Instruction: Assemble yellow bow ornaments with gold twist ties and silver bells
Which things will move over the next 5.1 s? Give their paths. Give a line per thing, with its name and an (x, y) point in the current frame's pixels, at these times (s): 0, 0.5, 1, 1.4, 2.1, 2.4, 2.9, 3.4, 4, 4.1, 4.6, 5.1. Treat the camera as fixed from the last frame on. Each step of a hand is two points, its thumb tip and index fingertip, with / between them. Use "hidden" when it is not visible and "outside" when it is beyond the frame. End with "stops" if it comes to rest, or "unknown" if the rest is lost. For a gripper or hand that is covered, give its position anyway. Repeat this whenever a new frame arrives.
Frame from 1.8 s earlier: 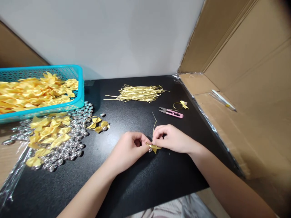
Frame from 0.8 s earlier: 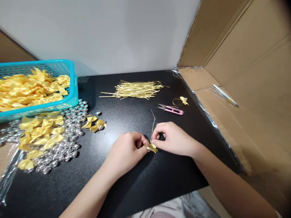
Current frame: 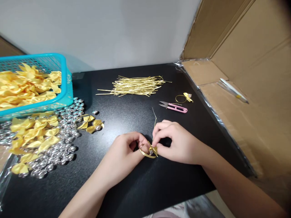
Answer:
right hand: (156, 145)/(154, 151) (154, 143)/(161, 154) (151, 145)/(156, 153) (154, 146)/(157, 154) (152, 149)/(155, 156) (152, 145)/(153, 151) (152, 152)/(154, 155) (154, 154)/(154, 156) (154, 152)/(155, 153) (154, 152)/(155, 154) (156, 152)/(155, 154) (155, 147)/(153, 147)

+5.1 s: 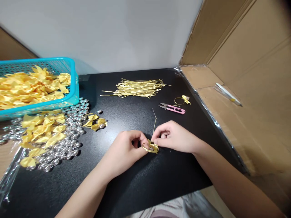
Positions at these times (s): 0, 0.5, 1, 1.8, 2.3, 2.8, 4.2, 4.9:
yellow bow ornament with silver bell, gold ring and twist tie: (152, 147) (153, 148) (152, 144) (150, 136) (149, 132) stops
left hand: (150, 147)/(148, 151) (150, 150)/(149, 154) (149, 144)/(149, 149) (149, 135)/(147, 141) (149, 134)/(151, 138) (149, 133)/(149, 137) (151, 135)/(150, 140) (150, 135)/(149, 139)
right hand: (155, 144)/(152, 145) (159, 147)/(158, 146) (157, 142)/(156, 144) (152, 142)/(153, 133) (151, 131)/(156, 130) (149, 134)/(153, 131) (152, 132)/(150, 135) (151, 133)/(150, 135)

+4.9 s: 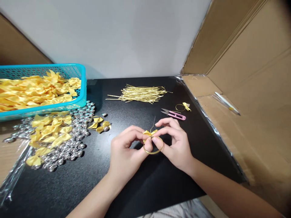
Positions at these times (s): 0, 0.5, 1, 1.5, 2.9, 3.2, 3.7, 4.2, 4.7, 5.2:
yellow bow ornament with silver bell, gold ring and twist tie: (151, 137) (154, 137) (155, 137) (154, 136) (155, 137) (154, 136) (153, 137) (143, 144) (145, 171) (146, 173)
left hand: (152, 139)/(151, 143) (154, 141)/(155, 141) (155, 140)/(153, 128) (152, 134)/(153, 134) (156, 141)/(154, 138) (155, 139)/(155, 138) (154, 139)/(152, 141) (146, 145)/(141, 148) (146, 174)/(140, 178) (143, 178)/(140, 181)
right hand: (153, 137)/(153, 139) (154, 137)/(158, 140) (154, 138)/(159, 142) (154, 138)/(159, 142) (154, 136)/(159, 140) (154, 136)/(159, 141) (152, 138)/(162, 137) (157, 132)/(156, 137) (146, 136)/(149, 132) (148, 144)/(154, 142)

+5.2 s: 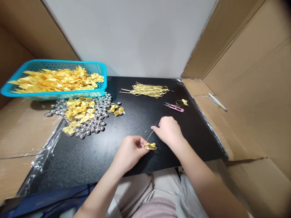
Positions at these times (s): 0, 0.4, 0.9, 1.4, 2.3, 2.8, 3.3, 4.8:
yellow bow ornament with silver bell, gold ring and twist tie: (151, 147) (152, 147) (152, 147) (160, 147) (158, 120) (162, 112) (166, 118) (164, 124)
left hand: (149, 149)/(147, 151) (149, 149)/(148, 152) (150, 149)/(150, 151) (159, 147)/(157, 150) (159, 122)/(155, 124) (163, 113)/(156, 118) (166, 122)/(161, 126) (164, 125)/(162, 128)
right hand: (153, 127)/(158, 126) (156, 127)/(155, 128) (157, 128)/(158, 132) (164, 136)/(161, 138) (171, 121)/(169, 123) (161, 123)/(156, 129) (170, 113)/(173, 107) (184, 158)/(186, 153)

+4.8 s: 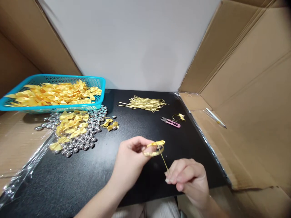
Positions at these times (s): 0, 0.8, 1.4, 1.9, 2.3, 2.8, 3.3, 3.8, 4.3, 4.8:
yellow bow ornament with silver bell, gold ring and twist tie: (156, 146) (155, 144) (153, 143) (154, 141) (155, 143) (154, 140) (154, 140) (156, 144) (154, 138) (152, 138)
left hand: (156, 146)/(155, 151) (155, 145)/(152, 151) (156, 145)/(153, 149) (154, 144)/(151, 146) (156, 144)/(152, 147) (153, 143)/(151, 145) (153, 143)/(151, 145) (156, 147)/(154, 149) (153, 141)/(150, 144) (152, 138)/(149, 142)
right hand: (176, 193)/(177, 187) (174, 135)/(174, 146) (156, 142)/(168, 143) (161, 140)/(176, 143) (158, 137)/(174, 143) (158, 138)/(171, 139) (168, 131)/(174, 141) (178, 125)/(179, 136) (167, 142)/(166, 141) (161, 144)/(169, 156)

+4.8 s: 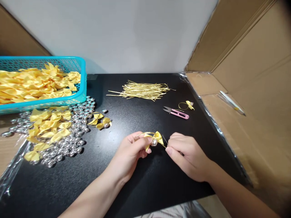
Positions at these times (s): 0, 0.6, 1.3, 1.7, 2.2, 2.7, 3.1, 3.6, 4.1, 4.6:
yellow bow ornament with silver bell, gold ring and twist tie: (154, 139) (154, 140) (155, 141) (158, 141) (158, 142) (157, 143) (159, 146) (158, 143) (154, 138) (157, 143)
left hand: (154, 139)/(150, 144) (154, 141)/(148, 146) (158, 140)/(154, 144) (159, 140)/(156, 143) (160, 142)/(159, 145) (159, 144)/(160, 144) (161, 145)/(161, 149) (162, 142)/(159, 146) (156, 138)/(153, 140) (160, 143)/(157, 143)
right hand: (167, 148)/(178, 163) (184, 143)/(173, 142) (168, 146)/(161, 149) (170, 139)/(164, 148) (167, 144)/(160, 145) (159, 144)/(157, 150) (155, 149)/(160, 153) (155, 146)/(158, 152) (168, 141)/(164, 145) (163, 147)/(164, 145)

